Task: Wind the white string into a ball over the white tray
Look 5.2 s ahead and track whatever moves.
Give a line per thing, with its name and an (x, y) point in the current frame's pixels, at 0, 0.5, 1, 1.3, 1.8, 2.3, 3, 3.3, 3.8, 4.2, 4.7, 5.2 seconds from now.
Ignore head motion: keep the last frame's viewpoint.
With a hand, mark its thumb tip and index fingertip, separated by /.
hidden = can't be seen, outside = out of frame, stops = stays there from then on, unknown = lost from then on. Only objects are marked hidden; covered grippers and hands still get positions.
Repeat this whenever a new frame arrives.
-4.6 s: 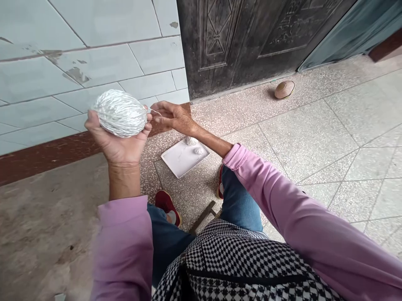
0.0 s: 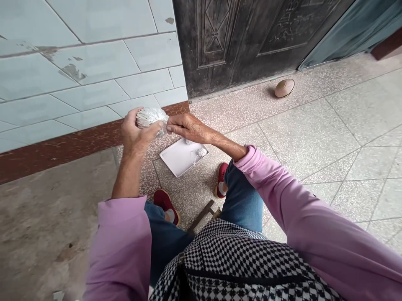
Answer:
large white string ball: (152, 120) (178, 139) (155, 118) (146, 115) (148, 120) (151, 127) (16, 117) outside outside (112, 110) (133, 116) (165, 138)
left hand: (165, 125)/(148, 112) (177, 137)/(177, 127) (148, 119)/(146, 111) (153, 119)/(132, 107) unknown
right hand: (161, 129)/(170, 136) (159, 114)/(181, 118) (157, 117)/(176, 125) (162, 132)/(170, 139) (153, 122)/(178, 123) (158, 111)/(179, 116) (174, 119)/(185, 122) (181, 118)/(192, 119) (216, 114)/(216, 114) (162, 108)/(159, 111) (155, 129)/(161, 138) (147, 120)/(172, 123)

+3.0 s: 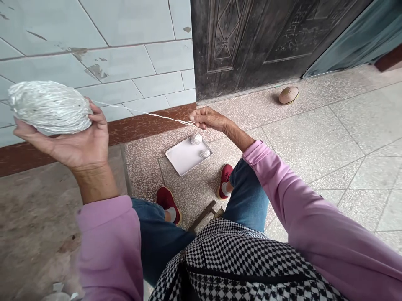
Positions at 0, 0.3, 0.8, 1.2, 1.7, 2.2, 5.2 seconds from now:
large white string ball: (50, 107) (32, 113) (16, 127) (128, 106) (147, 113) (174, 135) hidden
left hand: outside/(64, 105) outside/(41, 110) outside/(31, 121) (85, 92)/(119, 101) (142, 108)/(132, 107) (179, 135)/(176, 125) unknown
right hand: (183, 118)/(193, 121) (189, 118)/(200, 119) (222, 116)/(222, 116) (172, 107)/(168, 111) (164, 126)/(169, 135) (159, 117)/(181, 121) (128, 113)/(132, 130)

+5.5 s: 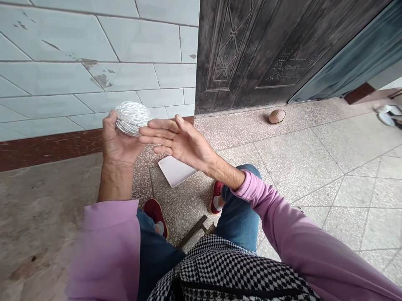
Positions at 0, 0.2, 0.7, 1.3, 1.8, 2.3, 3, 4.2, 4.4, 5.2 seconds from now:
large white string ball: (133, 118) (139, 120) (158, 123) (156, 130) (161, 130) (156, 129) (167, 137) (170, 132) (153, 126) hidden
left hand: (115, 106)/(125, 111) (122, 108)/(131, 110) (139, 109)/(155, 112) (157, 125)/(145, 122) (167, 130)/(154, 120) (158, 125)/(147, 121) (175, 136)/(166, 129) (172, 134)/(165, 124) (160, 126)/(144, 120) unknown
right hand: (153, 113)/(145, 126) (168, 111)/(167, 118) (165, 126)/(169, 131) (168, 133)/(176, 139) (159, 146)/(167, 136) (164, 142)/(171, 140) (167, 123)/(179, 132) (170, 123)/(179, 132) (166, 141)/(170, 148) (171, 128)/(182, 134)

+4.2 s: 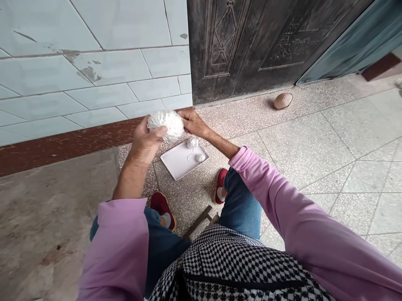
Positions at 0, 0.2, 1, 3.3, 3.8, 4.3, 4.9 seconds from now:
large white string ball: (166, 125) (148, 120) hidden (141, 115) (147, 123) (163, 133) (186, 148)
left hand: (168, 128)/(161, 117) (154, 120)/(139, 114) unknown
right hand: (167, 116)/(177, 125) (164, 135)/(169, 142) (167, 121)/(180, 127) (157, 129)/(163, 136) (153, 135)/(159, 144) (161, 104)/(177, 116) (166, 90)/(175, 111)

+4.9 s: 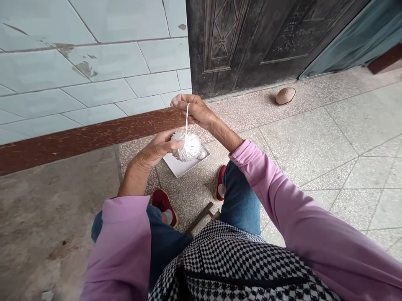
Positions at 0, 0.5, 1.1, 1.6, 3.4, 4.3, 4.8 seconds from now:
large white string ball: (186, 145) (163, 128) (141, 120) (169, 130) (147, 121) (172, 137) (140, 119)
left hand: (183, 143)/(186, 136) (153, 123)/(163, 115) (153, 114)/(130, 112) (174, 127)/(168, 119) (157, 127)/(138, 112) (173, 144)/(171, 120) (141, 114)/(135, 113)

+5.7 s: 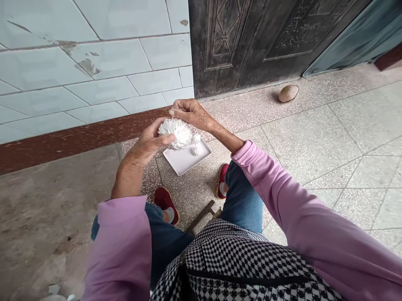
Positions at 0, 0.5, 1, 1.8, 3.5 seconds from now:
large white string ball: (175, 134) (147, 115) (156, 123) (173, 131) (153, 121)
left hand: (178, 136)/(174, 121) (145, 113)/(138, 106) (167, 127)/(150, 114) (169, 132)/(167, 116) (167, 130)/(150, 116)
right hand: (156, 107)/(175, 116) (163, 123)/(173, 130) (151, 104)/(166, 122) (167, 108)/(169, 114) (154, 128)/(165, 138)

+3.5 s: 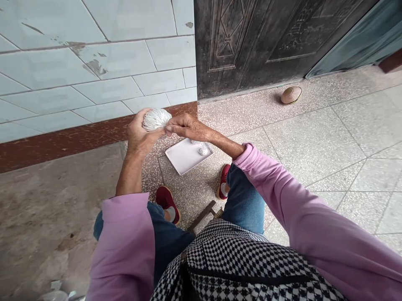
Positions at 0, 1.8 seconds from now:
right hand: (158, 127)/(168, 137) (157, 111)/(171, 124)

